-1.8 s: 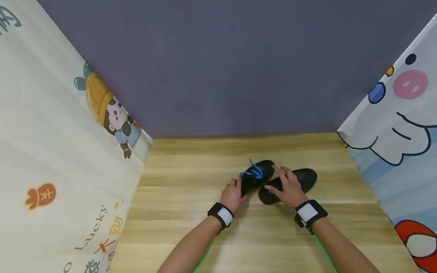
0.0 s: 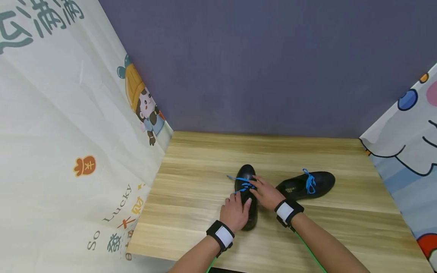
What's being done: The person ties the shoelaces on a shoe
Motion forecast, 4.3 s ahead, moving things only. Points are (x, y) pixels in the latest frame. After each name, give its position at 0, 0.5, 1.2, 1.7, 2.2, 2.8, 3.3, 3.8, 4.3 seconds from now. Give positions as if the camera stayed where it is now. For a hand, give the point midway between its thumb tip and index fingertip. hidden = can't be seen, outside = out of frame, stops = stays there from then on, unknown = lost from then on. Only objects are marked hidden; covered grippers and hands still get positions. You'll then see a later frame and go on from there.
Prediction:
black leather shoe with blue laces: (306, 186) (306, 186) (306, 186) (306, 186) (306, 186) (306, 185) (310, 176) stops
left hand: (245, 197) (239, 192) (239, 193) (241, 193) (242, 192) (242, 190) (241, 188) (240, 189) (239, 198)
right hand: (252, 187) (255, 185) (260, 191) (264, 188) (268, 189) (284, 192) (284, 178) (262, 185) (256, 194)

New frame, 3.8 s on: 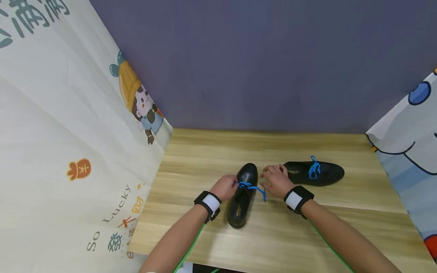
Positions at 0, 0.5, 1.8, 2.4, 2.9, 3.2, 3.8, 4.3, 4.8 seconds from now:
left hand: (240, 187) (240, 196) (237, 191) (235, 191) (238, 193) (241, 192) (240, 181) (236, 181) (233, 179)
right hand: (264, 182) (257, 192) (270, 193) (272, 193) (272, 195) (271, 198) (268, 186) (271, 188) (274, 180)

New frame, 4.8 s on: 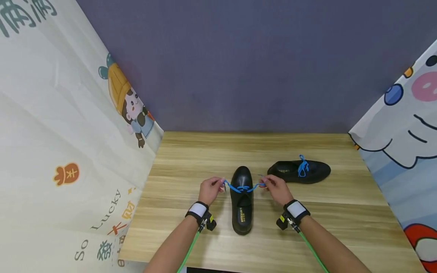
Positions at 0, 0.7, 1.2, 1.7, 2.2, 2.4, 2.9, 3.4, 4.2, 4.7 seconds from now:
left hand: (226, 181) (231, 191) (233, 181) (240, 173) (244, 173) (245, 175) (243, 177) (243, 179) (242, 178) (245, 181)
right hand: (265, 181) (269, 180) (268, 176) (253, 175) (248, 176) (249, 170) (246, 172) (245, 181) (245, 182) (247, 187)

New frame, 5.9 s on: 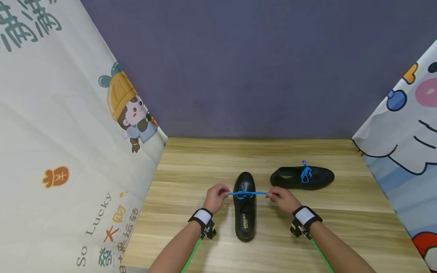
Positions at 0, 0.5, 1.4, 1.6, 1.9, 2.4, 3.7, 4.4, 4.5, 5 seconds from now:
black leather shoe with blue laces: (245, 206) (244, 206) (235, 208) stops
left hand: (230, 193) (223, 198) (207, 202) (207, 202) (207, 201) (211, 203) (228, 204) (226, 204) (225, 203) (222, 204)
right hand: (270, 197) (284, 201) (288, 207) (288, 208) (290, 208) (282, 208) (251, 206) (254, 203) stops

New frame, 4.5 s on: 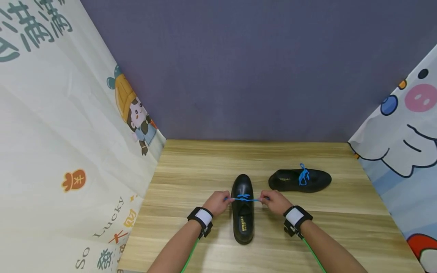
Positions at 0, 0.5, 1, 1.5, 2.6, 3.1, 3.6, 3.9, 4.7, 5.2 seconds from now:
left hand: (234, 203) (231, 204) (228, 204) (231, 196) (241, 191) stops
right hand: (263, 203) (264, 203) (266, 209) (263, 198) (248, 191) (249, 191) (248, 190) (247, 191) (245, 193) (244, 195)

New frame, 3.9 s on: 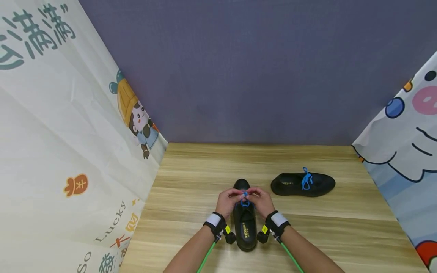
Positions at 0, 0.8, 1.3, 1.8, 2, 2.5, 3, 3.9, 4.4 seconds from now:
left hand: (247, 196) (245, 195) (245, 197) (246, 196) (247, 196) (248, 197) (247, 199) (238, 203) (237, 203)
right hand: (248, 195) (247, 197) (246, 199) (248, 197) (249, 200) (248, 200) (250, 203) (250, 212) (250, 214)

